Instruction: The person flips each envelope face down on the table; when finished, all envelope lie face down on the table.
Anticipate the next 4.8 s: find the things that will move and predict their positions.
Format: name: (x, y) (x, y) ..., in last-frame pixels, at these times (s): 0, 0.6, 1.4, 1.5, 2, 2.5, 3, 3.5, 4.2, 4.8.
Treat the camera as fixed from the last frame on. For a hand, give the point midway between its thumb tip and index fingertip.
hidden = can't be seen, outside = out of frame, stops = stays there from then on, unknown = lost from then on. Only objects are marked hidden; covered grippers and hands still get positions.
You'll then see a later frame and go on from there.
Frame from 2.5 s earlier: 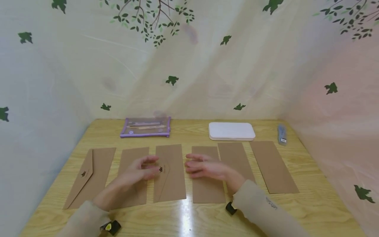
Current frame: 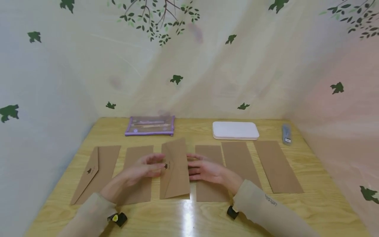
left hand: (164, 161) (170, 157) (175, 154) (174, 153) (174, 152) (169, 151) (164, 152) (160, 155) (159, 161) (161, 166)
right hand: (188, 159) (181, 156) (179, 158) (179, 158) (178, 159) (178, 161) (178, 163) (181, 160) (183, 159) (186, 159)

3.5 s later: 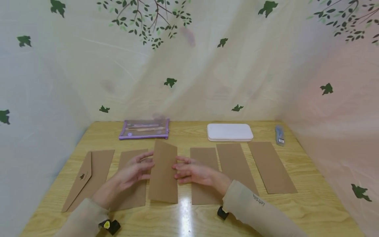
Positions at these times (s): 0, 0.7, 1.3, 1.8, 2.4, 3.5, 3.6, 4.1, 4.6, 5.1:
left hand: (154, 158) (154, 164) (155, 169) (148, 164) (125, 162) (125, 165) (125, 164) (124, 164) (125, 165) (126, 159)
right hand: (176, 163) (178, 162) (181, 162) (172, 156) (147, 164) (144, 165) (144, 165) (145, 164) (145, 164) (146, 158)

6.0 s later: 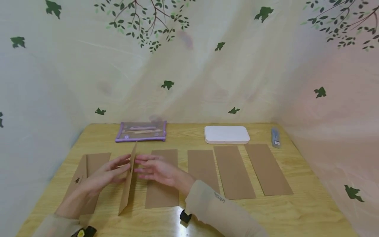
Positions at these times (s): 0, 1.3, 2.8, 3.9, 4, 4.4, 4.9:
brown paper envelope: (129, 178) (126, 179) (120, 184) stops
left hand: (130, 159) (124, 160) (111, 171) (108, 169) (103, 167) (83, 162) (75, 166)
right hand: (139, 160) (135, 165) (136, 167) (135, 167) (131, 167) (119, 168) (104, 174)

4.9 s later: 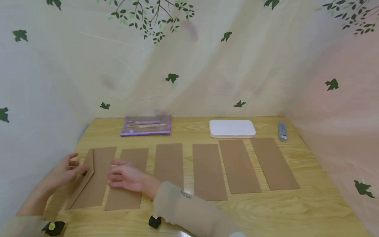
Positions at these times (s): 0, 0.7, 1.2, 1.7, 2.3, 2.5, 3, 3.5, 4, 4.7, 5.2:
brown paper envelope: (93, 176) (93, 176) (92, 177) (93, 177) (93, 177) (92, 177) (94, 175) (100, 172) (99, 171) (94, 172) (89, 173)
left hand: (83, 159) (85, 165) (86, 165) (86, 166) (86, 166) (87, 166) (93, 164) (101, 161) (97, 159) (87, 160) unknown

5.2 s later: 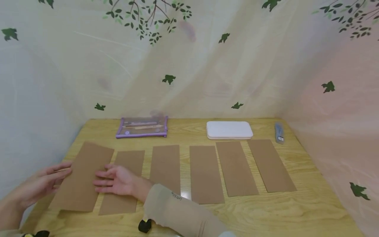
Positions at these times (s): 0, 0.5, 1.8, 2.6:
right hand: (104, 169) (105, 171) (104, 171) (121, 143)

